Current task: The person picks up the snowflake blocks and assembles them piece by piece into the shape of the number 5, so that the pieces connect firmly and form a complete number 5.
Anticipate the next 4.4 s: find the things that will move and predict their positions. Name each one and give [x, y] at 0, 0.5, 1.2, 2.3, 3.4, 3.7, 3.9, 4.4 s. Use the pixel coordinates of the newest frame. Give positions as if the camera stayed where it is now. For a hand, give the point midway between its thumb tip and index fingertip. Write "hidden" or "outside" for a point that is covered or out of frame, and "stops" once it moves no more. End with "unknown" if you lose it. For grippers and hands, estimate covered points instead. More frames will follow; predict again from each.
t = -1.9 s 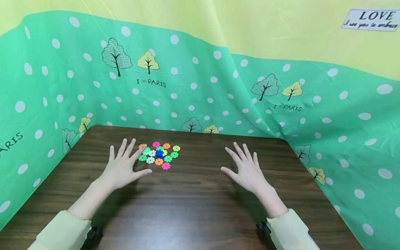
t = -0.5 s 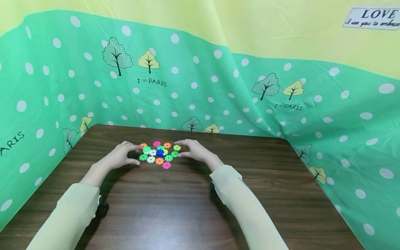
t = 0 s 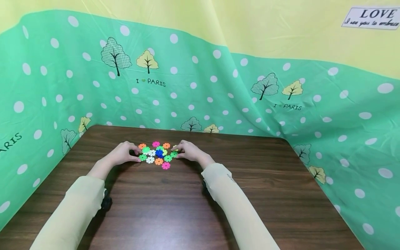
green snowflake block: [174, 155] [175, 155] [180, 156] [191, 146] [194, 159] [195, 161] [194, 162] [193, 166]
green snowflake block: [143, 158] [143, 158] [145, 150] [168, 144] [185, 158] [186, 160] [186, 161] [186, 165]
left hand: [146, 158] [147, 159] [149, 153] [173, 147] [191, 161] [192, 163] [193, 164] [192, 167]
right hand: [179, 154] [180, 155] [186, 154] [198, 144] [200, 157] [201, 159] [200, 160] [199, 163]

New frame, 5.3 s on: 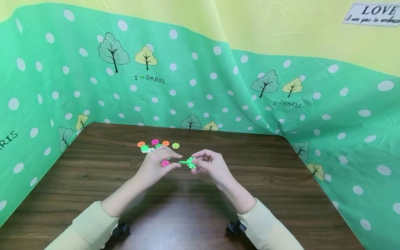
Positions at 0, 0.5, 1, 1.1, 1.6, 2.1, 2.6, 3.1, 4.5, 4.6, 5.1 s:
green snowflake block: [191, 162] [206, 164] [216, 165] [216, 165] [217, 165] [216, 164] [216, 162] [213, 161] [208, 162] stops
green snowflake block: [184, 162] [199, 163] [208, 164] [209, 164] [209, 164] [208, 163] [207, 160] [204, 159] [198, 163] stops
brown snowflake block: [134, 162] [134, 162] [134, 162] [134, 162] [135, 161] [141, 156] [161, 148] [182, 150] [192, 158] stops
left hand: [186, 163] [166, 159] [146, 160] [144, 160] [142, 163] [147, 158] [167, 150] [187, 152] [199, 159] stops
right hand: [198, 160] [212, 161] [221, 164] [221, 164] [219, 163] [216, 163] [216, 161] [212, 160] [206, 164] stops

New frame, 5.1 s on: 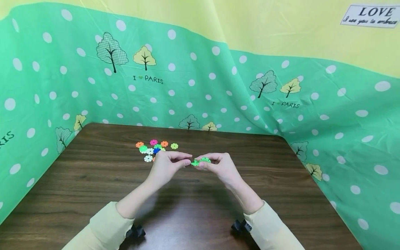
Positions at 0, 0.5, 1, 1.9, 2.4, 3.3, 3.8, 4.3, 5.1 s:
green snowflake block: [205, 161] [207, 161] [211, 162] [222, 160] [220, 160] [218, 160] [217, 159] [216, 158] [211, 159]
green snowflake block: [196, 163] [198, 162] [202, 162] [214, 160] [211, 159] [209, 159] [209, 159] [208, 157] [203, 158]
brown snowflake block: [191, 160] [190, 158] [194, 160] [205, 158] [204, 159] [202, 158] [202, 158] [199, 157] [194, 159]
pink snowflake block: [164, 164] [164, 164] [164, 164] [164, 164] [164, 164] [164, 161] [168, 156] [173, 150] [186, 156]
left hand: [198, 160] [194, 159] [198, 161] [175, 154] [171, 164] [169, 162] [173, 156] [179, 152] [193, 158]
right hand: [203, 163] [206, 161] [203, 162] [213, 158] [212, 160] [209, 159] [209, 159] [206, 157] [201, 159]

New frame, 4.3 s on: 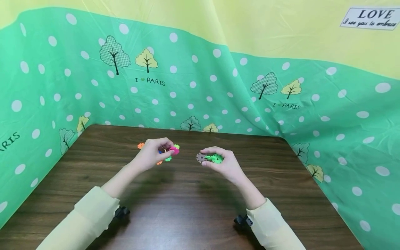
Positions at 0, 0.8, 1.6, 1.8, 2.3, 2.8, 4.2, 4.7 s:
pink snowflake block: [174, 151] [187, 157] [192, 160] [193, 161] [195, 158] [194, 160] [202, 162] [201, 162]
left hand: [180, 153] [194, 159] [199, 162] [200, 162] [202, 160] [199, 161] [167, 159] [165, 162]

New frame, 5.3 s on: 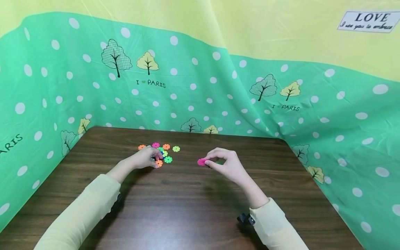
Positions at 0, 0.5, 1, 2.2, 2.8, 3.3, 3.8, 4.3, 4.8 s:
green snowflake block: [220, 162] [221, 161] [220, 162] [216, 162] [216, 164] [217, 163] [204, 181] [200, 182] [206, 180]
brown snowflake block: hidden hidden hidden hidden hidden hidden [197, 169] [199, 173] [206, 169]
orange snowflake block: [159, 163] [165, 158] [177, 152] [191, 161] [192, 162] [194, 161] [192, 156] [196, 160] [204, 156]
left hand: [165, 164] [170, 160] [184, 152] [199, 161] [200, 162] [201, 160] [196, 155] [200, 158] [182, 150]

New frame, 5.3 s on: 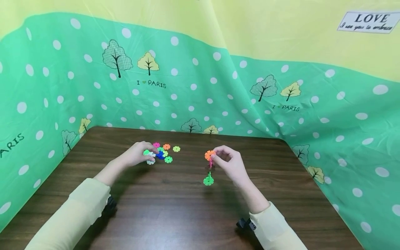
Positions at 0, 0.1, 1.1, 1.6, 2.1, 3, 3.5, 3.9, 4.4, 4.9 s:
green snowflake block: [208, 181] [208, 181] [208, 181] [209, 183] [208, 183] [199, 188] [196, 189] [195, 191] [195, 193] [196, 188]
green snowflake block: [209, 175] [210, 175] [209, 175] [209, 176] [209, 176] [201, 180] [199, 180] [197, 182] [197, 183] [199, 180]
brown snowflake block: [209, 169] [210, 169] [210, 169] [210, 170] [210, 169] [203, 172] [200, 173] [199, 174] [199, 175] [202, 173]
pink snowflake block: [211, 163] [211, 163] [210, 163] [210, 165] [210, 164] [204, 164] [202, 165] [200, 167] [199, 169] [204, 166]
orange snowflake block: [209, 156] [210, 156] [208, 156] [209, 156] [209, 156] [203, 155] [202, 156] [200, 158] [200, 160] [204, 157]
white snowflake block: [151, 162] [151, 162] [152, 162] [155, 158] [166, 147] [191, 153] [194, 154] [194, 156] [193, 158] [196, 155]
left hand: [162, 157] [160, 158] [158, 163] [160, 160] [173, 147] [197, 155] [198, 156] [198, 157] [199, 160] [201, 156]
right hand: [217, 156] [217, 156] [215, 156] [216, 157] [217, 156] [212, 155] [209, 155] [207, 157] [208, 159] [212, 157]

